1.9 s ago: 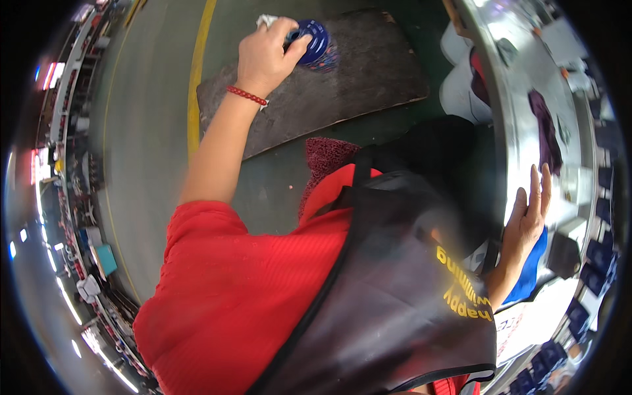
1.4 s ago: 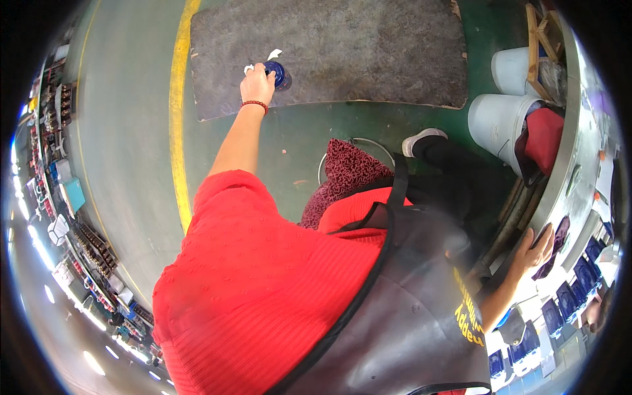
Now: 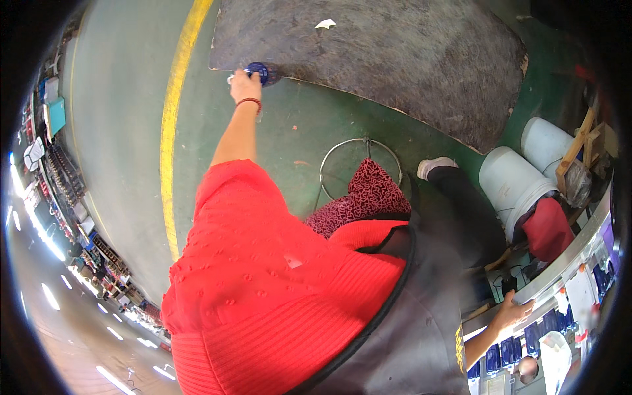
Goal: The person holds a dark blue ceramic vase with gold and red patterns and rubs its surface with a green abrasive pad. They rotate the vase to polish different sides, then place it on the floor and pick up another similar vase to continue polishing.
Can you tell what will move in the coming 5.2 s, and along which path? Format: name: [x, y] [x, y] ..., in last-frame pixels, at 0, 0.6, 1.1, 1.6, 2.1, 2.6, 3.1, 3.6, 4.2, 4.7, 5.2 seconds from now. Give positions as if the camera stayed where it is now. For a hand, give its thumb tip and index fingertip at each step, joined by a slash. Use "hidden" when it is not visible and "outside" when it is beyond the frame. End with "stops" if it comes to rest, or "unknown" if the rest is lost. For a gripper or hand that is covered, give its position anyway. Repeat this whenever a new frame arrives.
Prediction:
dark blue vase with gold and red patterns: [263, 73] [208, 62] [207, 58] [264, 83] hidden hidden hidden hidden hidden hidden hidden
plain dark blue vase: hidden hidden hidden hidden [487, 357] [494, 341] [477, 388] [450, 346] [566, 301] [584, 252] [568, 303]
plain dark blue vase: hidden hidden hidden hidden [480, 389] [480, 389] [480, 389] [480, 389] [480, 389] [487, 355] [468, 384]
left hand: [258, 73]/[245, 73] [201, 63]/[191, 71] [204, 65]/[188, 67] [457, 186]/[453, 189] [459, 218]/[451, 215] [460, 240]/[463, 237] [471, 390]/outside [462, 374]/[454, 371] [551, 327]/[575, 313] [576, 271]/[601, 253] [542, 339]/[559, 341]
right hand: [516, 293]/[535, 299] [518, 296]/[538, 304] [518, 297]/[538, 304] [514, 282]/[530, 289] [491, 369]/[492, 370] [499, 362]/[495, 364] outside [447, 373]/[452, 361] [451, 378]/[456, 375] [488, 364]/[484, 368] [468, 390]/[466, 391]

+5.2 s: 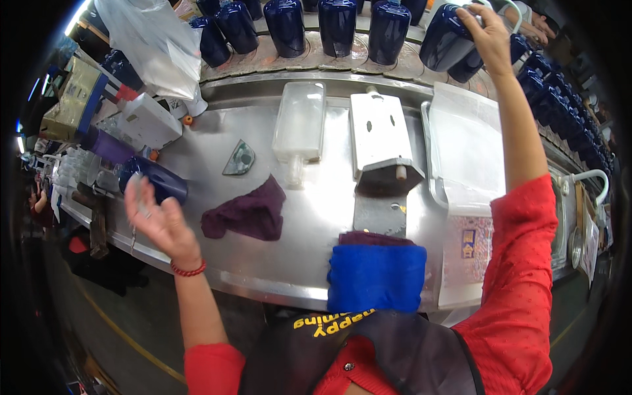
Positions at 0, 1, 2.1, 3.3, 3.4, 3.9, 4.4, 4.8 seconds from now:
plain dark blue vase: [447, 39] [407, 248] [432, 291] [562, 260] [567, 246] [544, 240] [540, 236] [539, 237]
green abrasive pad: hidden [443, 216] [471, 237] [575, 269] hidden hidden hidden hidden
left hand: [172, 198]/[134, 183] [376, 182]/[419, 192] [400, 233]/[448, 240] [521, 254]/[515, 227] [496, 259]/[494, 227] [357, 281]/[357, 236] [343, 279]/[345, 248] [331, 278]/[335, 249]
right hand: [459, 12]/[464, 6] [438, 158]/[414, 164] [467, 185]/[440, 179] [596, 237]/[590, 224] [592, 228]/[590, 220] [549, 222]/[555, 224] [537, 229]/[544, 227] [546, 226]/[551, 232]

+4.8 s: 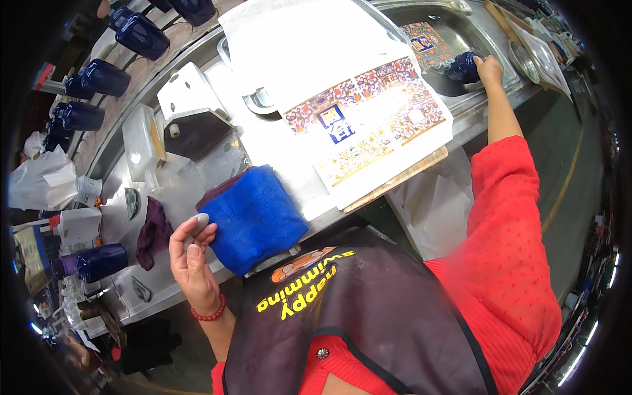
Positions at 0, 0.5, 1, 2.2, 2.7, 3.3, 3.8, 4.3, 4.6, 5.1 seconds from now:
plain dark blue vase: [464, 67] [452, 65] [443, 59] [448, 23] [237, 191] [228, 160] [227, 163] [220, 180] [217, 189] [213, 197]
green abrasive pad: hidden hidden hidden [519, 38] [251, 158] hidden hidden hidden hidden hidden
left hand: [192, 244]/[192, 218] [193, 241]/[193, 217] [200, 242]/[198, 217] [237, 204]/[225, 173] [182, 201]/[195, 165] [158, 164]/[184, 143] [181, 160]/[192, 143] [183, 209]/[182, 181] [189, 225]/[186, 194] [186, 233]/[185, 203]
right hand: [471, 55]/[483, 58] [456, 57]/[464, 53] [443, 62]/[447, 54] outside [190, 122]/[193, 123] [231, 146]/[227, 117] [258, 210]/[241, 157] [404, 60]/[395, 52] [454, 42]/[451, 39] [454, 46]/[454, 42]

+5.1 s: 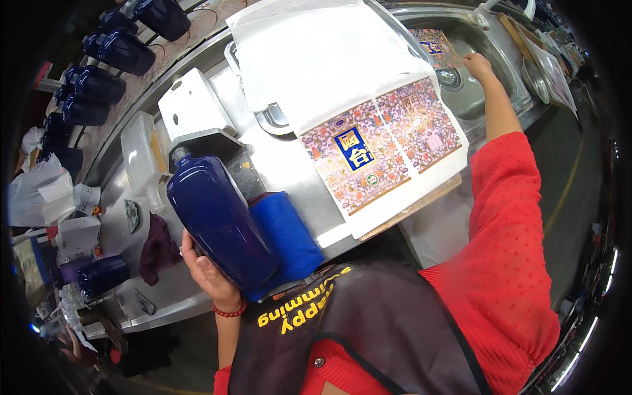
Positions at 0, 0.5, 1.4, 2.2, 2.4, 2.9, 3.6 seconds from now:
plain dark blue vase: [221, 219] [218, 220] [237, 211] [241, 203] stops
floral decal sheet: [436, 48] [441, 54] [444, 43] [247, 322] [226, 282] [222, 220] [206, 231]
left hand: [197, 258]/[191, 224] [196, 259]/[189, 223] [211, 251]/[200, 218] [260, 304]/[156, 248] [233, 285]/[192, 257] [197, 215]/[195, 218] [231, 241]/[192, 203]
right hand: [461, 59]/[462, 55] [469, 71]/[460, 69] [457, 20]/[455, 17] [356, 107]/[402, 93] [212, 209]/[237, 190] [218, 170]/[226, 156] [243, 221]/[213, 187]

